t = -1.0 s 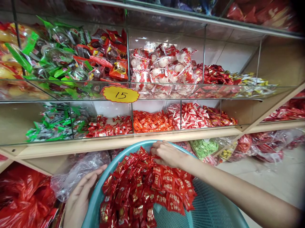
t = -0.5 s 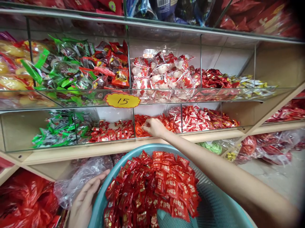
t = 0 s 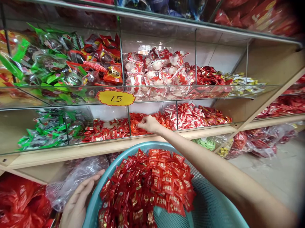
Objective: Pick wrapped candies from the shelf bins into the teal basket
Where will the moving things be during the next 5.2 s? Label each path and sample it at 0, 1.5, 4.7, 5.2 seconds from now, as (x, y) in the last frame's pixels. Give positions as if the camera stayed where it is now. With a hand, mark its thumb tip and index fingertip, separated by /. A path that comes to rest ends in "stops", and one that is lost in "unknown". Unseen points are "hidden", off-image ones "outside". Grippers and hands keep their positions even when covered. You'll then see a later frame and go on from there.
orange-red wrapped candy: (139, 125) (167, 140) hidden hidden
right hand: (138, 126)/(141, 128) (162, 142)/(165, 143) (184, 170)/(186, 172) (170, 133)/(169, 135)

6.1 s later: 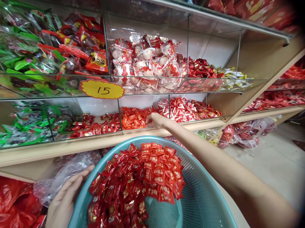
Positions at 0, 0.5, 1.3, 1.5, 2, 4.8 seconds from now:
orange-red wrapped candy: (148, 121) (160, 117) (143, 146) (142, 146) hidden hidden
right hand: (148, 126)/(146, 125) (157, 122)/(155, 119) (144, 144)/(145, 145) (144, 145)/(145, 147) unknown

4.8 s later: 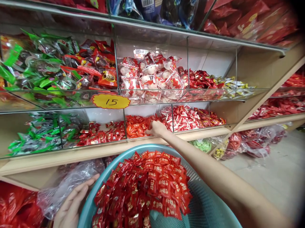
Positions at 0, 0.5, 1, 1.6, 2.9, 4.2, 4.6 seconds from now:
teal plastic basket: (158, 201) (158, 202) (159, 203) (160, 203) (160, 200) (158, 215) (159, 216)
orange-red wrapped candy: hidden hidden (160, 125) (157, 150) hidden hidden hidden
orange-red wrapped candy: hidden hidden hidden hidden (153, 122) (161, 189) (155, 198)
right hand: (146, 133)/(150, 130) (147, 136)/(149, 130) (157, 133)/(158, 131) (157, 154)/(157, 151) (150, 125)/(150, 121) (167, 200)/(164, 200) (159, 208)/(157, 209)

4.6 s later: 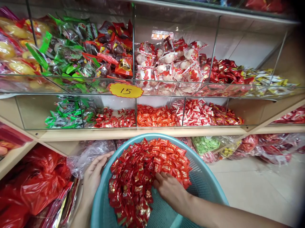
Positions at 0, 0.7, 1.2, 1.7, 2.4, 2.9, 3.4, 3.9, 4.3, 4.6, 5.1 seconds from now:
orange-red wrapped candy: hidden hidden hidden (149, 123) (182, 174) (165, 170) (156, 164) (159, 164) hidden hidden hidden
right hand: (159, 186)/(158, 186) (156, 183)/(161, 181) (152, 122)/(156, 124) (145, 126)/(149, 126) (174, 178)/(177, 176) (167, 175)/(166, 178) (162, 173)/(160, 175) (158, 169)/(161, 167) (160, 119)/(160, 119) (152, 120)/(155, 117) (156, 116)/(159, 114)

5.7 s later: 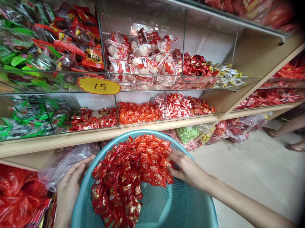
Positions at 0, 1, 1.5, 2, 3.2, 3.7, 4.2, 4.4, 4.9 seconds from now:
orange-red wrapped candy: (169, 163) (163, 164) (162, 164) (157, 165) hidden hidden hidden hidden hidden
orange-red wrapped candy: hidden hidden hidden hidden hidden (147, 111) (153, 118) (163, 145) (156, 159)
right hand: (170, 165)/(168, 165) (164, 165)/(165, 169) (165, 164)/(164, 167) (159, 166)/(159, 167) (150, 119)/(149, 119) (148, 117)/(148, 114) (152, 122)/(151, 119) (158, 151)/(155, 148) (159, 165)/(155, 162)

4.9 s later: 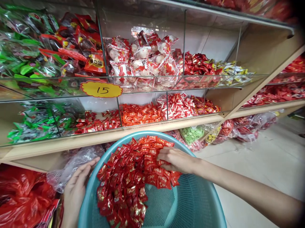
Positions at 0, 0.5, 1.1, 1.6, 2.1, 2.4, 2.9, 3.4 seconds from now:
right hand: (163, 167)/(158, 163) (162, 169)/(159, 167) (164, 170)/(156, 161) (166, 165)/(164, 163) (166, 168)/(160, 156) (160, 131)/(155, 127) (148, 124)/(149, 120) (146, 126)/(148, 119)

